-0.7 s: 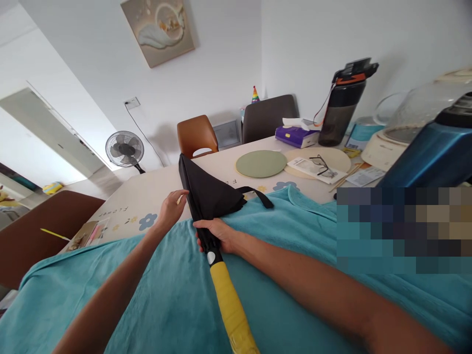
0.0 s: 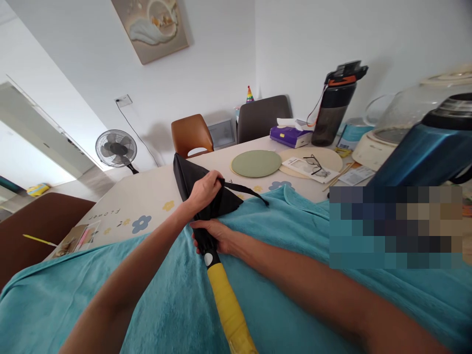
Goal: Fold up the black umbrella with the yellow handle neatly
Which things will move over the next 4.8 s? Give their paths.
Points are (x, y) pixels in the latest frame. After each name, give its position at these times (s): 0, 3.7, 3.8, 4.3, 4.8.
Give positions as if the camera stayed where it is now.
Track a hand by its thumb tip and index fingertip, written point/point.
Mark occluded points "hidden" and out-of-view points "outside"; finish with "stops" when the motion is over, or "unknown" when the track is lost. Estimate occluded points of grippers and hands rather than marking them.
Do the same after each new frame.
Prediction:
black umbrella with yellow handle: (201, 216) (204, 204) (205, 206) (202, 211) (203, 211)
left hand: (216, 182)/(222, 180) (183, 203)/(188, 200) (173, 201)/(176, 197) (203, 197)/(208, 193) (233, 195)/(239, 191)
right hand: (190, 226)/(192, 230) (197, 218)/(199, 220) stops

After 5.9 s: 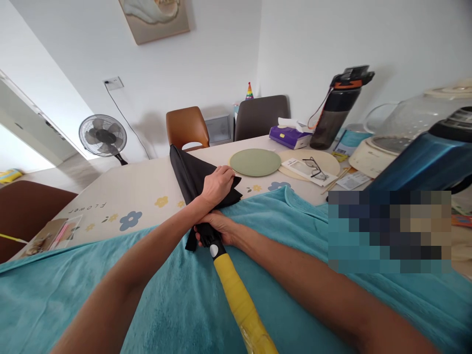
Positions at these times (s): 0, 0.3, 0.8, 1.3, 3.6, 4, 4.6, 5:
black umbrella with yellow handle: (201, 208) (202, 206) (201, 201) (200, 204) (195, 200) (199, 210) stops
left hand: (232, 176)/(234, 178) (214, 164)/(217, 162) (155, 197)/(151, 195) (147, 201)/(145, 200) unknown
right hand: (194, 224)/(194, 223) (194, 218)/(197, 221) (199, 203)/(197, 218) (197, 213)/(198, 219) (188, 210)/(188, 214) (191, 221)/(194, 222) (189, 225)/(191, 224) (190, 223)/(192, 225)

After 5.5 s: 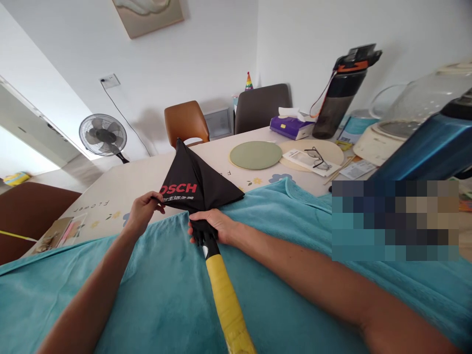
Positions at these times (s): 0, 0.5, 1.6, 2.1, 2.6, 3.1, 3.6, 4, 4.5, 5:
black umbrella with yellow handle: (198, 205) (201, 202) (201, 202) (198, 194) (200, 200) (201, 203) (201, 206) (201, 203) stops
left hand: (158, 200)/(162, 199) (153, 197)/(156, 196) (157, 211)/(164, 213) unknown
right hand: (191, 217)/(191, 220) (193, 209)/(194, 216) (193, 212)/(199, 213) (191, 206)/(191, 207) (193, 213)/(194, 215) (192, 215)/(194, 218) (193, 216)/(193, 218) (192, 215)/(194, 218) (194, 209)/(195, 215) (194, 209)/(197, 215)

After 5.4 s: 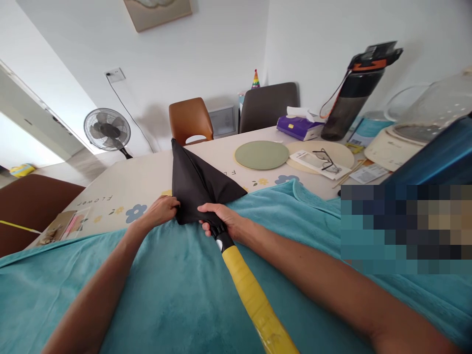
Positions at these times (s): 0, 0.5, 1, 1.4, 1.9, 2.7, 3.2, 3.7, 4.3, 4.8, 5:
black umbrella with yellow handle: (206, 199) (203, 191) (205, 188) (201, 203) (203, 207) (204, 205) (202, 204) (202, 200) (203, 202) (202, 190) (203, 190)
left hand: (171, 208)/(178, 212) (192, 202)/(197, 199) unknown
right hand: (199, 208)/(201, 213) (199, 199)/(198, 205) (200, 196)/(201, 201) (192, 216)/(196, 221) (194, 217)/(195, 220) (193, 217)/(195, 220) (192, 217)/(195, 221) (196, 208)/(197, 219) (194, 211)/(200, 216) (197, 196)/(197, 204) (198, 195)/(198, 203)

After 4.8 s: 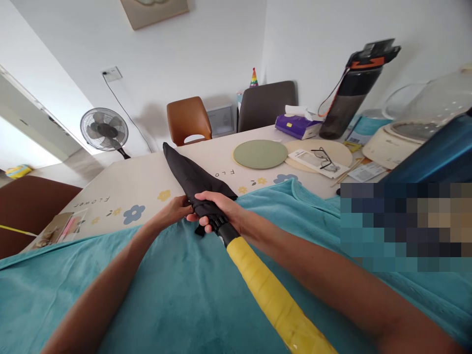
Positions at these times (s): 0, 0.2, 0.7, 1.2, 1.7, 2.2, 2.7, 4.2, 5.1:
black umbrella with yellow handle: (200, 190) (201, 190) (202, 203) (202, 206) (202, 207) (202, 208) (201, 208) (201, 201) (203, 191)
left hand: (196, 205)/(196, 209) (198, 203)/(195, 207) (176, 188)/(181, 187) (230, 187)/(239, 189) (233, 191)/(239, 190) (234, 184)/(237, 187) (224, 181)/(234, 178) (172, 208)/(179, 213) (199, 195)/(203, 197)
right hand: (195, 196)/(195, 205) (196, 196)/(196, 204) (193, 212)/(196, 217) (193, 213)/(194, 218) (191, 213)/(194, 217) (191, 213)/(193, 217) (192, 217)/(193, 217) (196, 204)/(197, 215) (197, 197)/(194, 207)

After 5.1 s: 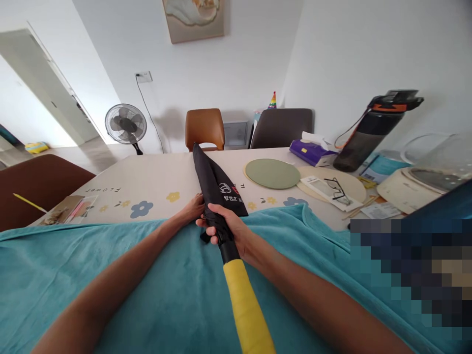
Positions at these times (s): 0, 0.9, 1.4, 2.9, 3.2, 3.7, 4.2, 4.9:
black umbrella with yellow handle: (214, 200) (207, 211) (201, 218) stops
left hand: (208, 203)/(211, 205) (202, 182)/(209, 189) (202, 190)/(211, 191) (233, 200)/(238, 203) (233, 183)/(239, 188) (185, 208)/(192, 199) (171, 212)/(175, 219) (172, 221)/(177, 227)
right hand: (208, 205)/(205, 215) (196, 224)/(199, 229) (193, 230)/(185, 237) (192, 229)/(193, 236) (194, 228)/(194, 235) (193, 226)/(191, 236) (204, 214)/(192, 226) (196, 221)/(194, 228)

